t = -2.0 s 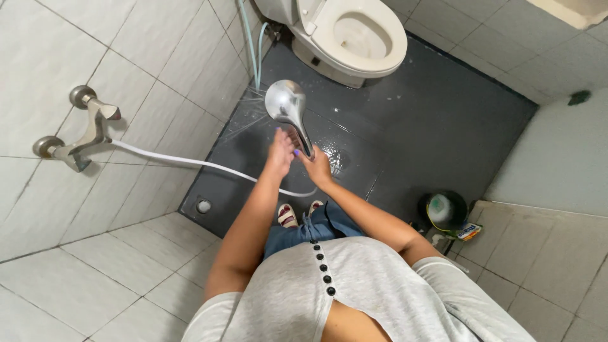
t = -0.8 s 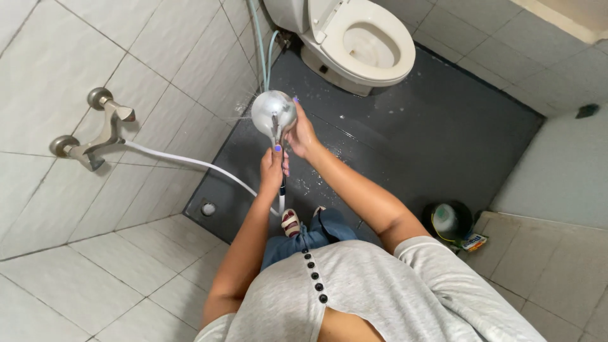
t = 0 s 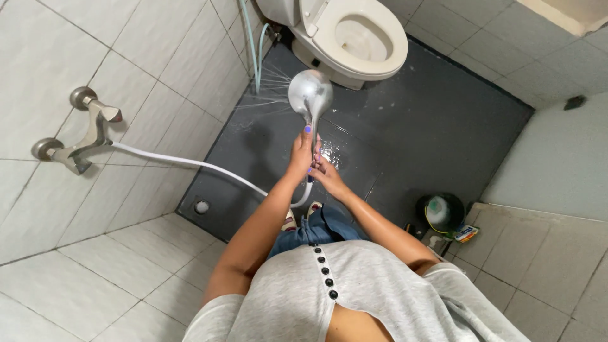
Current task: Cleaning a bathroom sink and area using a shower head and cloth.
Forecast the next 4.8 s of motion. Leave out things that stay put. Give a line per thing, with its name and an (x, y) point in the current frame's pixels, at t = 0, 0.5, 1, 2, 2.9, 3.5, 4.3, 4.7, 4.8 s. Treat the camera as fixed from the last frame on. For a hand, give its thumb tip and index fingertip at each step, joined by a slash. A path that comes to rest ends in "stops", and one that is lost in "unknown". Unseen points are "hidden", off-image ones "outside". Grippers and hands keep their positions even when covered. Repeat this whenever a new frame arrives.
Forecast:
chrome shower head with white hose: (311, 105) (364, 89) (420, 81) (278, 69) (143, 117) outside outside hidden hidden
metal shower tap knob: (79, 163) (79, 163) (60, 166) (64, 163) (51, 167) stops
left hand: (306, 127)/(317, 137) (275, 153)/(267, 144) (87, 160)/(52, 163) (82, 155)/(90, 165) (158, 135)/(169, 121) outside outside (38, 158)/(28, 125) (34, 144)/(35, 122)
right hand: (308, 169)/(306, 158) (349, 142)/(352, 148) (380, 122)/(379, 133) (275, 123)/(281, 130) (202, 141)/(214, 139) (265, 147)/(265, 134) outside unknown

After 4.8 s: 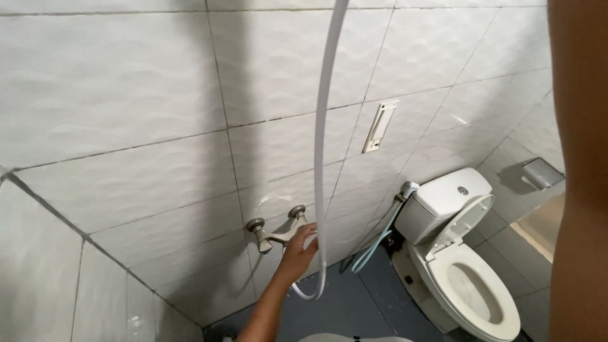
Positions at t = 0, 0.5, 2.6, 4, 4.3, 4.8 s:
left hand: (322, 237)/(323, 224) (306, 228)/(310, 223) (316, 249)/(289, 225) outside outside outside

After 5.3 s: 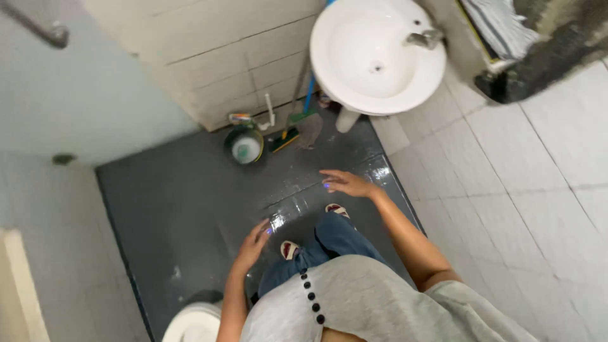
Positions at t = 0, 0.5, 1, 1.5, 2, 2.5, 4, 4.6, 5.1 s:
black and white checkered cloth: (499, 26) (499, 26) (485, 16) (395, 73) (334, 134) (302, 139) (265, 107) (265, 102) (252, 102)
left hand: (266, 233)/(264, 225) (295, 204)/(292, 189) (313, 148)/(313, 142) (363, 95)/(370, 91) (316, 125)/(325, 130) (266, 129)/(283, 129) (236, 104)/(243, 103) (237, 101)/(242, 101) (227, 100)/(232, 103)
right hand: (327, 187)/(323, 174) (434, 65)/(459, 35) (478, 24)/(478, 19) (433, 56)/(434, 55) (381, 98)/(378, 94) (371, 78)/(368, 72) (419, 34)/(421, 32) (381, 63)/(377, 64) (389, 46)/(384, 49)

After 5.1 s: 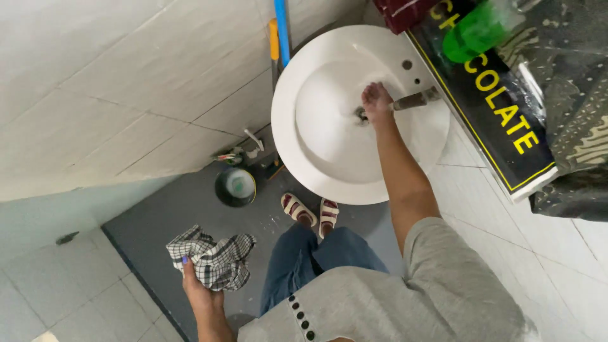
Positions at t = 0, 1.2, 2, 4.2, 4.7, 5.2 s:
black and white checkered cloth: (214, 258) (211, 236) (246, 245) hidden (426, 317) outside
left hand: (186, 261)/(195, 249) (187, 234)/(196, 226) (223, 243)/(231, 236) unknown
right hand: (379, 81)/(373, 84) (372, 85)/(367, 87) (362, 111)/(363, 106) unknown

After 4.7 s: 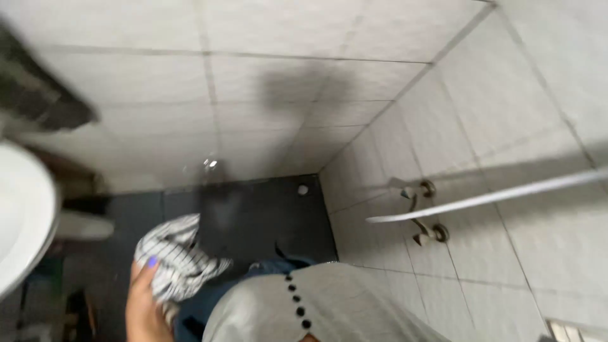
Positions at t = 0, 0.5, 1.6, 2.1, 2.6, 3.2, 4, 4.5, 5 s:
chrome shower head with white hose: hidden hidden (99, 258) outside outside outside outside outside outside
black and white checkered cloth: (178, 258) (208, 255) (118, 276) (46, 286) (32, 297) (11, 295) outside outside outside
metal shower tap knob: (407, 192) (407, 192) (407, 192) (405, 195) (405, 205) hidden hidden hidden hidden
left hand: (155, 260)/(155, 245) (209, 250)/(196, 215) (78, 248)/(89, 247) outside/(4, 253) outside outside outside outside outside

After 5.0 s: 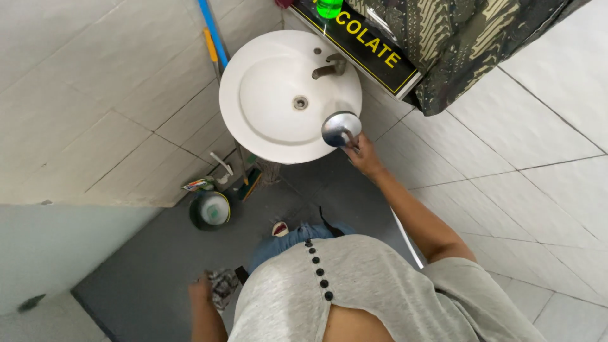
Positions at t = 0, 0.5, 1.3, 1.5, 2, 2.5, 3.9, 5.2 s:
chrome shower head with white hose: (343, 131) (346, 124) (335, 126) (331, 122) (326, 107) (306, 125) (306, 148) (363, 148)
black and white checkered cloth: (222, 287) (231, 310) (232, 296) (232, 295) (231, 298) (231, 299) (236, 301) (230, 293)
left hand: (206, 270)/(209, 274) (228, 308)/(219, 302) (222, 279)/(220, 290) (221, 276)/(219, 288) (219, 280)/(221, 288) (220, 281)/(222, 290) (224, 279)/(220, 292) (224, 269)/(222, 280)
right hand: (343, 148)/(353, 144) (344, 143)/(351, 140) (333, 145)/(343, 143) (332, 140)/(341, 139) (326, 127)/(334, 125) (318, 137)/(327, 134) (316, 160)/(323, 154) (359, 161)/(370, 155)

